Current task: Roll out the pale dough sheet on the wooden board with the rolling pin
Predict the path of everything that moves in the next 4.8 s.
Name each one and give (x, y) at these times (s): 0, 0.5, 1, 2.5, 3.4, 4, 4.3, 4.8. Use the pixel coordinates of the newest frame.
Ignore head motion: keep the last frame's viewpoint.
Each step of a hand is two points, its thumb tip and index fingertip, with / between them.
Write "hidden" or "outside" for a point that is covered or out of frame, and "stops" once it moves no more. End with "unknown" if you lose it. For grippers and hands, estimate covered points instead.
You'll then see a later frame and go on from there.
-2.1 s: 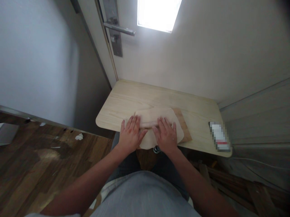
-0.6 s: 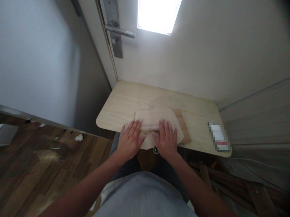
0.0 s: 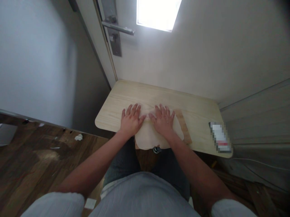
wooden rolling pin: (147, 116) (147, 110) (148, 123) (148, 113) (147, 110) (147, 120) (147, 115) (147, 109)
left hand: (145, 117)/(141, 106) (144, 107)/(141, 102) (146, 125)/(142, 115) (144, 111)/(142, 105) (143, 106)/(141, 102) (144, 119)/(142, 110) (144, 115)/(142, 107) (144, 105)/(142, 102)
right hand: (151, 115)/(156, 106) (150, 106)/(155, 100) (152, 124)/(158, 114) (151, 110)/(155, 104) (151, 106)/(153, 101) (152, 119)/(156, 111) (151, 115)/(155, 108) (151, 106)/(154, 101)

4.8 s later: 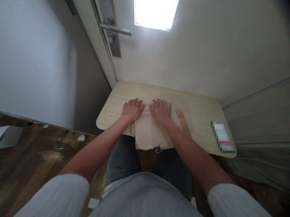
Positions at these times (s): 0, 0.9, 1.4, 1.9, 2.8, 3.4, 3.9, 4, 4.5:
wooden rolling pin: (147, 109) (148, 121) (147, 108) (151, 119) (164, 119) (163, 116) (161, 112) (161, 112) (163, 114)
left hand: (144, 105)/(142, 102) (145, 122)/(140, 111) (144, 103)/(142, 100) (144, 117)/(142, 109) (159, 115)/(155, 107) (157, 109)/(156, 103) (156, 102)/(155, 101) (155, 101)/(154, 101) (158, 108)/(156, 103)
right hand: (151, 106)/(154, 101) (152, 122)/(157, 113) (150, 104)/(153, 99) (154, 124)/(157, 115) (174, 113)/(174, 109) (171, 108)/(173, 102) (168, 102)/(170, 98) (168, 101)/(170, 98) (170, 107)/(174, 102)

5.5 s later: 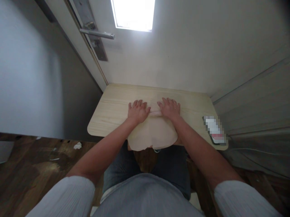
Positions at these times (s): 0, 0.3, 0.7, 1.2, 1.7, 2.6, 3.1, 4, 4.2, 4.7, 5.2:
wooden rolling pin: (155, 113) (153, 112) (156, 117) (156, 121) (154, 112) (155, 120) (149, 117) (146, 107) (146, 107) (147, 117) (147, 114)
left hand: (150, 108)/(147, 104) (148, 105)/(146, 103) (151, 115)/(148, 108) (153, 122)/(149, 111) (150, 106)/(147, 103) (152, 124)/(151, 116) (143, 122)/(142, 115) (141, 102)/(141, 99) (141, 102)/(140, 100) (142, 118)/(141, 110) (143, 114)/(142, 107)
right hand: (159, 103)/(163, 99) (157, 100)/(161, 97) (161, 110)/(165, 104) (163, 115)/(167, 108) (157, 101)/(162, 97) (162, 115)/(165, 109) (156, 113)/(158, 107) (151, 101)/(155, 96) (151, 102)/(155, 97) (153, 118)/(158, 110) (152, 116)/(157, 108)

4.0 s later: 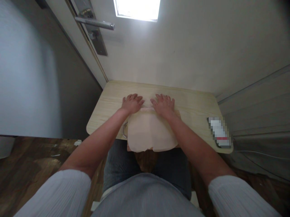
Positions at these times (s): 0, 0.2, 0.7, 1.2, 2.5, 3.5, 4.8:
wooden rolling pin: (148, 106) (148, 107) (149, 119) (149, 115) (150, 126) (150, 131) (150, 130)
left hand: (143, 101)/(142, 98) (143, 101)/(142, 98) (144, 119)/(143, 110) (145, 115)/(144, 106) (147, 131)/(144, 116) (146, 141)/(144, 126) (137, 134)/(138, 123)
right hand: (153, 100)/(157, 95) (154, 101)/(157, 96) (155, 119)/(160, 110) (154, 116)/(160, 107) (153, 129)/(159, 117) (155, 140)/(160, 127) (159, 133)/(161, 125)

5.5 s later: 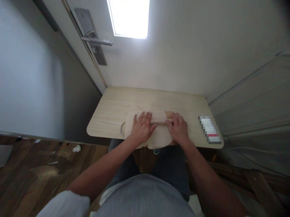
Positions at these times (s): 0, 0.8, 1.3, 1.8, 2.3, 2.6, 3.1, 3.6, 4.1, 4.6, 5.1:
wooden rolling pin: (159, 121) (160, 119) (162, 131) (162, 121) (181, 119) stops
pale dough sheet: (151, 128) (151, 128) (151, 128) (151, 128) (151, 128) (151, 128) (146, 126) (145, 125) stops
left hand: (156, 126)/(153, 115) (155, 119)/(153, 111) (153, 145)/(152, 131) (135, 150)/(137, 139) (131, 145)/(132, 142) (132, 141)/(133, 142) (133, 140)/(132, 138) (133, 134)/(133, 134) (132, 127)/(132, 128) (134, 133)/(132, 129) (134, 134)/(133, 133)
right hand: (168, 122)/(172, 114) (164, 120)/(167, 114) (168, 141)/(171, 131) (172, 130)/(173, 126) (181, 129)/(184, 124) (160, 150)/(160, 142) (160, 137)/(159, 137) (159, 128)/(158, 128) (160, 121)/(159, 122) (158, 130)/(160, 124) (157, 139)/(159, 132)

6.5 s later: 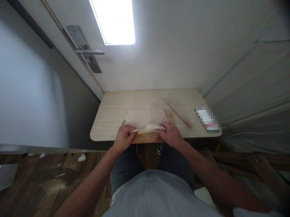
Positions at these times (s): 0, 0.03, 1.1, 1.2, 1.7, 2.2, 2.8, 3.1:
pale dough sheet: (146, 121) (146, 120) (147, 109) (146, 107) (141, 95) (143, 95) (148, 120) (150, 124)
left hand: (135, 132)/(136, 132) (135, 131)/(136, 131) (135, 103)/(135, 105) (134, 101)/(134, 103) (127, 85)/(126, 87) (127, 83)/(125, 84) (142, 136)/(141, 136) (147, 147)/(147, 147)
right hand: (158, 129)/(158, 128) (158, 128)/(158, 127) (158, 100)/(160, 99) (157, 98)/(160, 98) (151, 77)/(153, 75) (152, 74)/(157, 71) (169, 127)/(173, 126) (173, 137)/(175, 136)

